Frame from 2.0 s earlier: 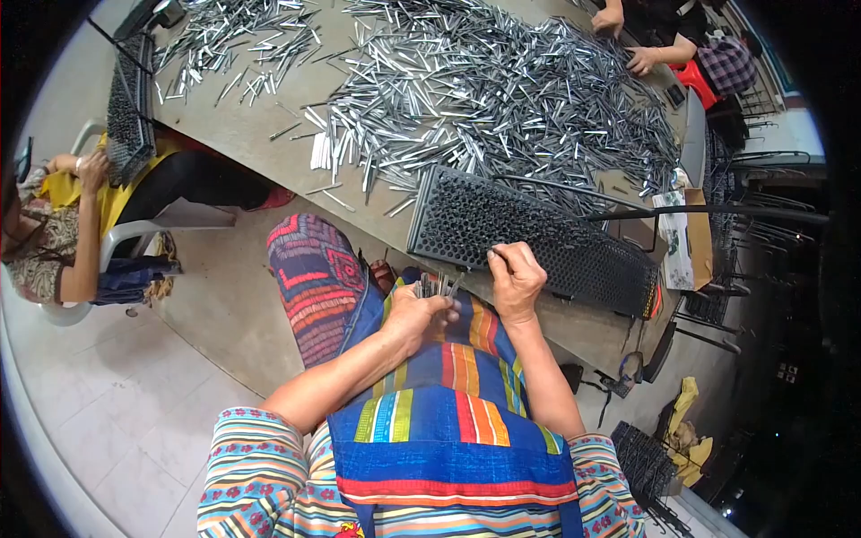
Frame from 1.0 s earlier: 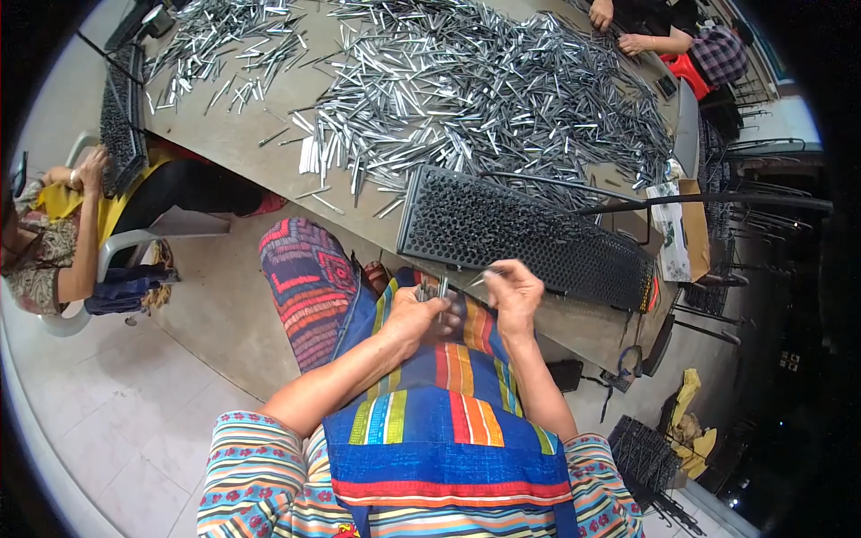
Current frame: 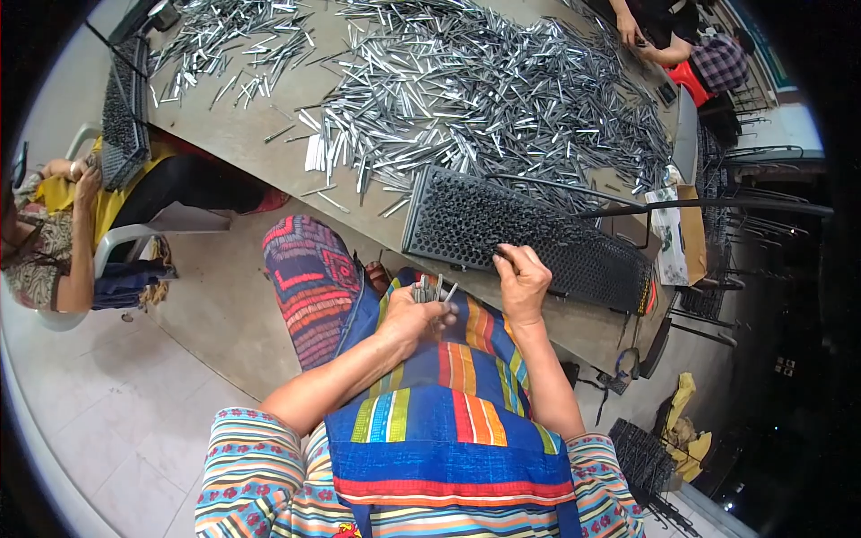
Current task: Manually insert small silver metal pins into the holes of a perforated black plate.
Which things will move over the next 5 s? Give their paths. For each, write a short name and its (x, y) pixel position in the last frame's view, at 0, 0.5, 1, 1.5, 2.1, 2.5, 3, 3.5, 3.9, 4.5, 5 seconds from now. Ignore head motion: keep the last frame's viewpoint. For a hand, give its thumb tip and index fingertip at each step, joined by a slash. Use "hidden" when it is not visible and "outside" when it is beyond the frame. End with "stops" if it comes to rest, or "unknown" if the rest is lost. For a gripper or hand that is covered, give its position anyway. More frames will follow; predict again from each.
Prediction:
bunch of silver metal pins: (429, 293) (418, 290) (404, 285) (406, 312) (399, 284) (403, 285) (411, 290) (416, 309) (407, 299) (410, 286) (415, 288)
silver metal pin: (451, 293) (444, 287) (435, 282) hidden hidden hidden hidden hidden hidden hidden hidden
left hand: (447, 305)/(447, 297) (438, 299)/(441, 291) (423, 293)/(427, 288) (420, 324)/(424, 314) (420, 292)/(419, 283) (425, 291)/(426, 287) (426, 299)/(431, 295) (426, 323)/(430, 312) (425, 310)/(425, 301) (436, 293)/(432, 289) (438, 291)/(438, 288)
right hand: (502, 257)/(504, 250) (445, 293)/(442, 290) (444, 267)/(443, 267) (437, 241)/(437, 235) (423, 280)/(424, 279) (433, 272)/(433, 273) (432, 278)/(432, 281) (458, 242)/(458, 237) (454, 245)/(452, 239) (436, 288)/(435, 284) (444, 280)/(445, 277)

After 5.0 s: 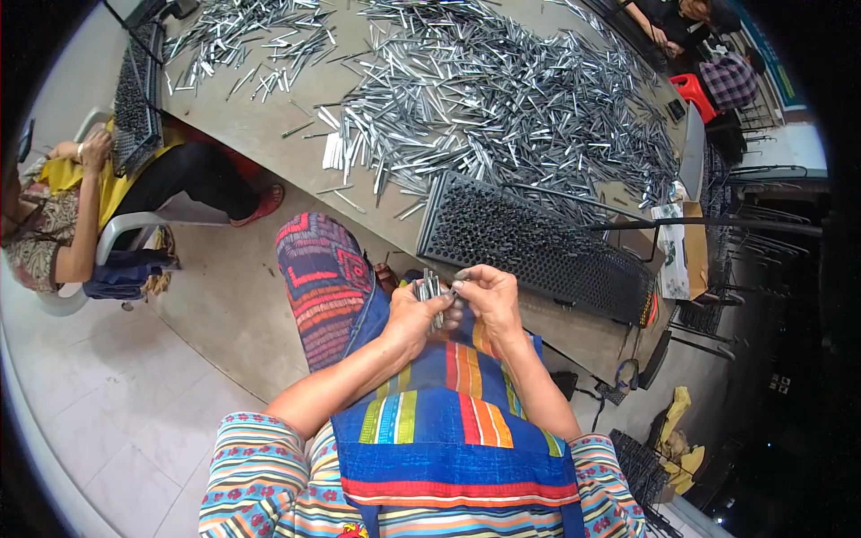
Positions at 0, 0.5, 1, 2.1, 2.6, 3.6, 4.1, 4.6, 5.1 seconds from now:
bunch of silver metal pins: (428, 291) (434, 313) (432, 305) (434, 308) (438, 301) (442, 292) (441, 288) (446, 292) (449, 298)
left hand: (451, 295)/(451, 292) (448, 323)/(450, 313) (445, 317)/(446, 307) (449, 316)/(448, 311) (452, 309)/(448, 300) (460, 301)/(459, 292) (458, 295)/(457, 286) (463, 301)/(462, 293) (468, 309)/(470, 302)
right hand: (457, 284)/(458, 282) (491, 250)/(492, 247) (488, 250)/(491, 247) (479, 247)/(483, 246) (476, 247)/(480, 244) (469, 282)/(471, 278) (495, 253)/(498, 250) (478, 285)/(480, 279) (472, 297)/(471, 295)

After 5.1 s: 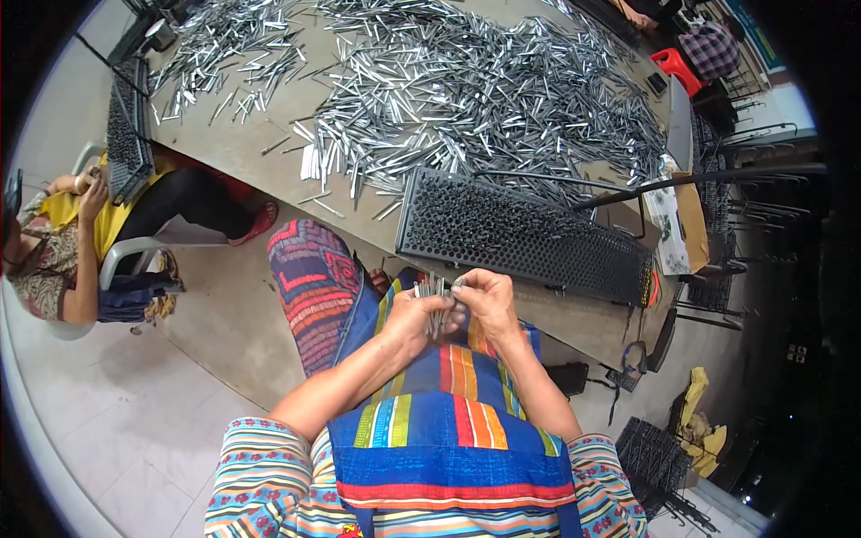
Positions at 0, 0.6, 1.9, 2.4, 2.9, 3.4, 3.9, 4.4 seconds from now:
bunch of silver metal pins: (432, 292) (435, 292) (446, 310) (433, 314) (437, 292) (436, 289) (447, 297) (448, 298)
silver metal pin: hidden (454, 296) (481, 311) (488, 253) hidden hidden hidden hidden
left hand: (451, 302)/(454, 294) (453, 299)/(457, 292) (458, 321)/(461, 314) (443, 324)/(446, 314) (449, 300)/(450, 291) (452, 297)/(455, 287) (461, 306)/(466, 301) (461, 305)/(467, 304)
right hand: (455, 289)/(455, 287) (462, 286)/(463, 288) (494, 299)/(494, 297) (491, 260)/(492, 252) (478, 253)/(480, 246) (461, 287)/(463, 275) (467, 290)/(467, 291) (467, 296)/(469, 297)

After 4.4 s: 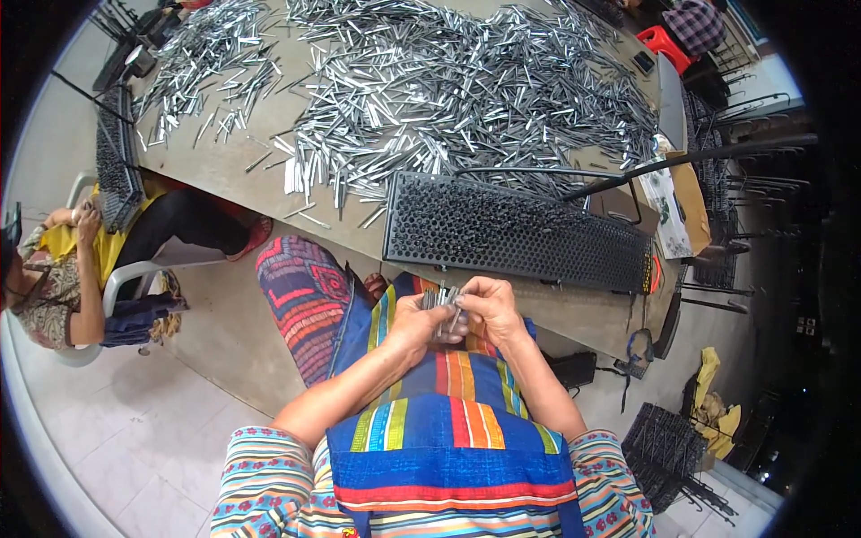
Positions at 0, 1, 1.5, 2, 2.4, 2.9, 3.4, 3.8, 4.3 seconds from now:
perforated black plate with hanger rod: (518, 235) (518, 235) (518, 235) (518, 235) (518, 235) (514, 240) (487, 247) (494, 250) (494, 250)
bunch of silver metal pins: (439, 301) (446, 297) (435, 314) (428, 304) (400, 288) (370, 269) (315, 249) (466, 298) (477, 299)
left hand: (452, 308)/(458, 306) (459, 303)/(465, 303) (448, 325)/(452, 316) (446, 311)/(445, 305) (414, 292)/(414, 284) (378, 261)/(376, 260) (329, 241)/(325, 239) (476, 304)/(477, 297) (490, 309)/(496, 306)
right hand: (458, 298)/(461, 298) (465, 295)/(465, 293) (491, 255)/(488, 252) (478, 257)/(477, 252) (517, 275)/(522, 263) (632, 279)/(647, 275) (603, 316)/(629, 319) (539, 306)/(543, 294) (497, 300)/(495, 303)

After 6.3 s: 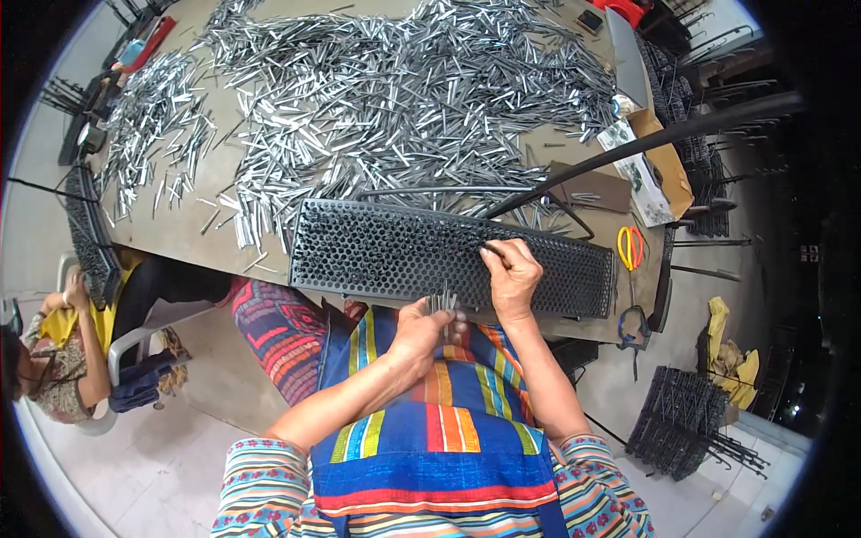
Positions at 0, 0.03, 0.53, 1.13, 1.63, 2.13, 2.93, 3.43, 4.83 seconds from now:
bunch of silver metal pins: (443, 304) (442, 303) (438, 301) (440, 302) (440, 301) (449, 311) (445, 315) (438, 313) (425, 335)
silver metal pin: hidden hidden (466, 293) (475, 245) hidden hidden hidden hidden hidden
left hand: (452, 316)/(455, 306) (453, 314)/(455, 305) (453, 308)/(457, 300) (452, 310)/(454, 301) (452, 306)/(456, 299) (459, 318)/(467, 316) (455, 315)/(462, 317) (452, 313)/(457, 317) (434, 346)/(438, 340)
right hand: (491, 251)/(492, 245) (491, 251)/(493, 245) (478, 281)/(480, 276) (481, 249)/(482, 241) (468, 287)/(472, 277) (463, 294)/(462, 294) (460, 302)/(460, 301) (457, 306)/(458, 305) (494, 253)/(495, 249)

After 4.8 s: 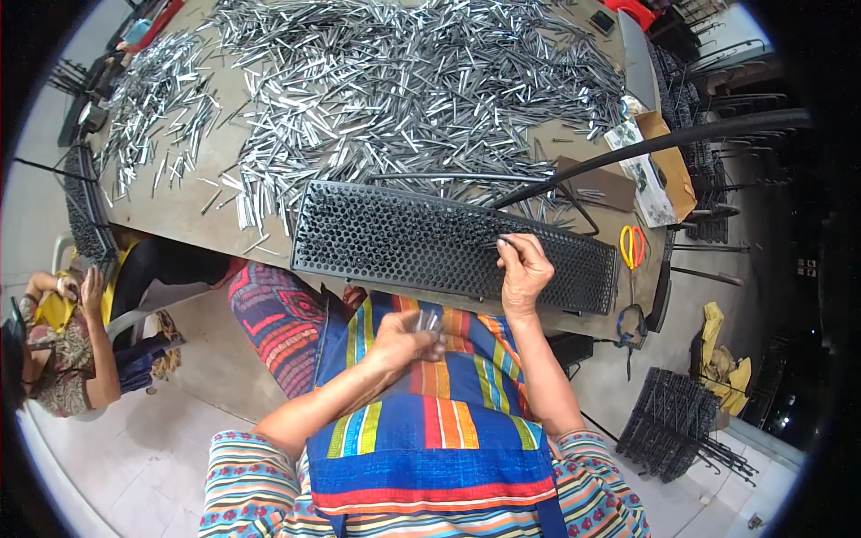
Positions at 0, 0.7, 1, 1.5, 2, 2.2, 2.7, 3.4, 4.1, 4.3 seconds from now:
bunch of silver metal pins: (428, 323) (426, 297) (430, 301) (422, 299) (423, 297) (425, 298) (422, 295) (422, 294) (427, 287) (427, 285)
silver metal pin: hidden hidden (446, 295) (455, 257) (455, 238) hidden hidden hidden hidden hidden
left hand: (436, 334)/(441, 328) (439, 305)/(440, 297) (444, 307)/(447, 300) (430, 305)/(436, 298) (434, 305)/(436, 297) (436, 307)/(437, 298) (436, 307)/(436, 294) (436, 307)/(436, 295) (440, 300)/(442, 288) (439, 298)/(441, 286)
right hand: (500, 243)/(502, 239) (473, 268)/(474, 260) (451, 290)/(449, 289) (471, 252)/(469, 250) (460, 242)/(462, 236) (457, 242)/(458, 236) (456, 244)/(455, 235) (450, 249)/(448, 239) (469, 235)/(471, 233) (458, 242)/(457, 236)

